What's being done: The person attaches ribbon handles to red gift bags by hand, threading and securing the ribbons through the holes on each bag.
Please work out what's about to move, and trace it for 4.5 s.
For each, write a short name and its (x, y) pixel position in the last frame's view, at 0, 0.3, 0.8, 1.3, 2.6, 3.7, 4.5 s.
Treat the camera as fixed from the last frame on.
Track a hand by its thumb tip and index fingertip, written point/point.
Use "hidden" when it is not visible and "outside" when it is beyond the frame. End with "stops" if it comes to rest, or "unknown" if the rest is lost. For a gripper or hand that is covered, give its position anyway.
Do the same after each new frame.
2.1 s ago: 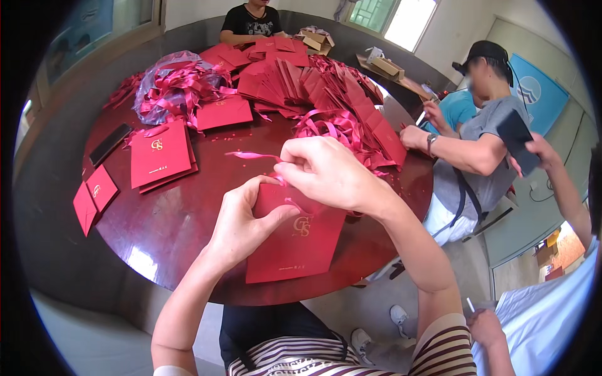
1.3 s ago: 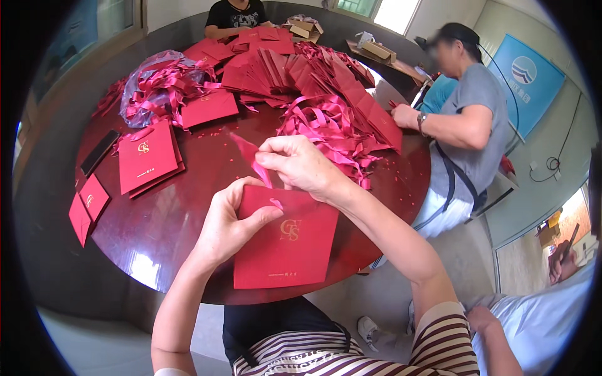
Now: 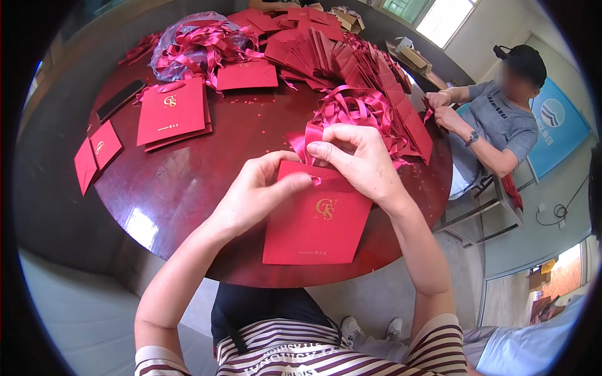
red gift bag with ribbon handles: (316, 215) (319, 220) (325, 217) (331, 200) (322, 197) (305, 186) (173, 115)
pink satin ribbon handle: (309, 141) (309, 146) (313, 146) (333, 125) (300, 107) (256, 101) (168, 89)
left hand: (308, 178)/(309, 168) (314, 192)/(311, 177) (309, 186)/(307, 171) (296, 173)/(296, 153) (275, 70)/(289, 69) (243, 52)/(260, 53) (151, 115)/(128, 107)
right hand: (312, 149)/(316, 154) (312, 148)/(320, 150) (331, 126)/(324, 126) (378, 144)/(352, 167) (355, 162)/(362, 169) (368, 107)/(334, 117) (203, 114)/(219, 99)

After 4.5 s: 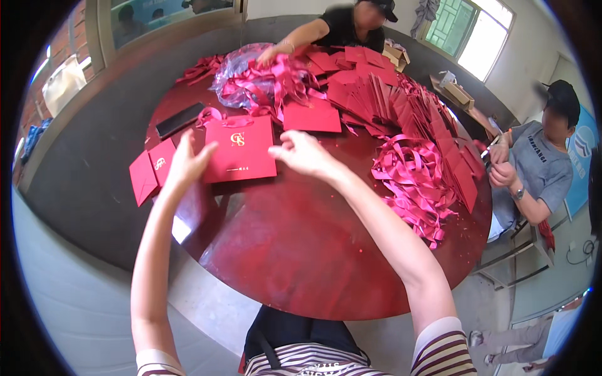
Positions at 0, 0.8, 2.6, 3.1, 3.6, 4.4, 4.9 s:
red gift bag with ribbon handles: (239, 149) (240, 131) (247, 134) stops
pink satin ribbon handle: (235, 122) hidden (245, 108) stops
flat red gift bag: hidden hidden (364, 196) (343, 209) (339, 231) (309, 251) (306, 248)
left hand: (215, 144)/(190, 130) (219, 134)/(204, 121) (339, 239)/(371, 198) (310, 262)/(333, 234) (251, 337)/(254, 345) (274, 319)/(273, 330) (240, 299)/(239, 313)
right hand: (270, 152)/(284, 138) (271, 153)/(281, 141) (388, 179)/(374, 172) (371, 194)/(366, 190) (367, 212)/(359, 203) (331, 253)/(342, 246) (331, 251)/(341, 239)

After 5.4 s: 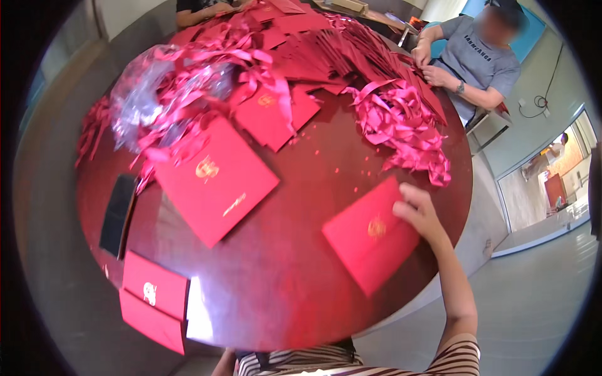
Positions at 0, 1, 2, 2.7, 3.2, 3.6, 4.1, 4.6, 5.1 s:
red gift bag with ribbon handles: (216, 180) (216, 180) (216, 180) (216, 180) (210, 158) (188, 138) (173, 148) (177, 159) (177, 159)
flat red gift bag: (374, 235) (316, 213) (317, 204) (301, 211) (301, 215) (301, 209) (311, 209) (302, 215) (304, 212)
folded red gift bag: (154, 301) (158, 285) (180, 258) (180, 258) (180, 258) (180, 258) (180, 258) (168, 260) (138, 251)
black smartphone: (119, 215) (119, 215) (120, 194) (97, 180) stops
left hand: (230, 317)/(243, 321) (198, 314)/(164, 284) (122, 218)/(94, 198) (148, 190)/(132, 143) (242, 218)/(268, 181) (211, 194)/(252, 160) (194, 199)/(232, 167) (208, 293)/(216, 254) (236, 237)/(243, 195)
right hand: (393, 211)/(390, 201) (353, 200)/(345, 179) (358, 195)/(348, 171) (341, 196)/(335, 182) (337, 201)/(325, 193) (348, 195)/(340, 178) (350, 192)/(341, 180) (343, 197)/(335, 186) (346, 198)/(338, 189)

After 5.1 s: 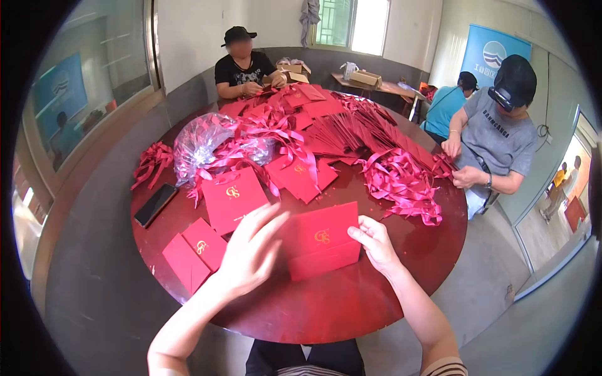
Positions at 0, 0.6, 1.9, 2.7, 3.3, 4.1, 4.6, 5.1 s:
flat red gift bag: (320, 241) (333, 237) (323, 225) (297, 219) (291, 223) (295, 213) (282, 217) (295, 217)
pink satin ribbon: hidden hidden hidden hidden hidden (379, 227) (377, 222) (362, 222)
left hand: (273, 245)/(282, 214) (309, 233)/(325, 215) (305, 238)/(314, 222) (264, 210)/(262, 201) (252, 207)/(252, 198) (263, 210)/(267, 199) (244, 207)/(247, 196) (264, 208)/(264, 195)
right hand: (349, 229)/(345, 224) (359, 233)/(364, 203) (335, 202)/(332, 205) (411, 186)/(409, 179) (380, 186)/(381, 183) (383, 217)/(385, 212) (330, 241)/(334, 238) (344, 226)/(347, 221)

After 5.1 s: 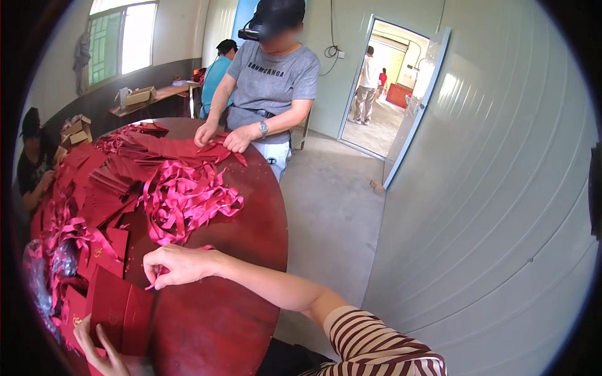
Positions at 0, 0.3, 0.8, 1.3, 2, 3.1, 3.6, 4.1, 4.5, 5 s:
flat red gift bag: (120, 312) (121, 311) (121, 313) (122, 311) (131, 310) (127, 325) (129, 325) (129, 320) (128, 315) (133, 315)
pink satin ribbon: (169, 269) (155, 272) (150, 273) (147, 279) (175, 292) (141, 298) (143, 314) (147, 315) (150, 313) (166, 337)
left hand: (98, 325)/(88, 315) (98, 324)/(89, 314) (97, 325)/(88, 314) (100, 324)/(93, 315) (110, 325)/(106, 310) (110, 323)/(105, 315) (116, 323)/(108, 318) (115, 323)/(110, 318) (126, 318)/(118, 316) (130, 321)/(121, 313)
right hand: (158, 286)/(157, 279) (154, 287)/(149, 281) (155, 281)/(146, 277) (153, 288)/(145, 283) (160, 284)/(150, 286) (133, 304)/(124, 302) (130, 315)/(125, 312) (132, 316)/(131, 315) stops

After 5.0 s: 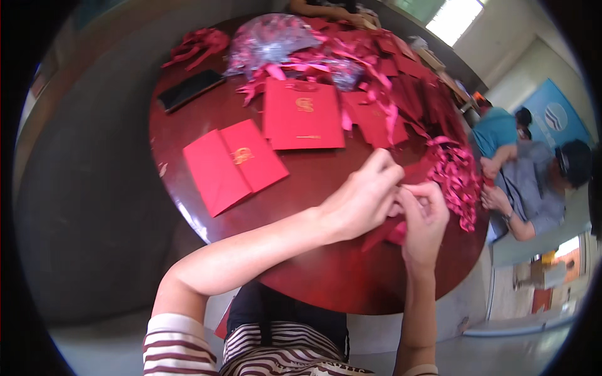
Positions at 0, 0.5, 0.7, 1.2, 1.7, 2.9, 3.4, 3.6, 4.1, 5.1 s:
flat red gift bag: (406, 193) (403, 210) (399, 209) (398, 214) (400, 209) (404, 230) (406, 237) (406, 236) (403, 237) (401, 226)
pink satin ribbon: (395, 230) (423, 247) (423, 246) (423, 251) (420, 249) (411, 249) (397, 245) (393, 243) (390, 241) (383, 241)
left hand: (391, 188)/(399, 177) (372, 185)/(385, 176) (369, 183)/(379, 175) (376, 190)/(390, 180) (379, 192)/(388, 182) (392, 211)/(410, 206) (386, 207)/(404, 204) (386, 203)/(401, 198) (393, 205)/(399, 196) (384, 194)/(386, 188)
right hand: (403, 189)/(405, 190) (391, 191)/(395, 191) (389, 193)/(394, 192) (390, 196)/(395, 198) (393, 195)/(395, 195) (414, 215)/(413, 212) (403, 199)/(403, 197) (400, 194)/(401, 192) (401, 190)/(400, 189) (395, 145)/(394, 148)

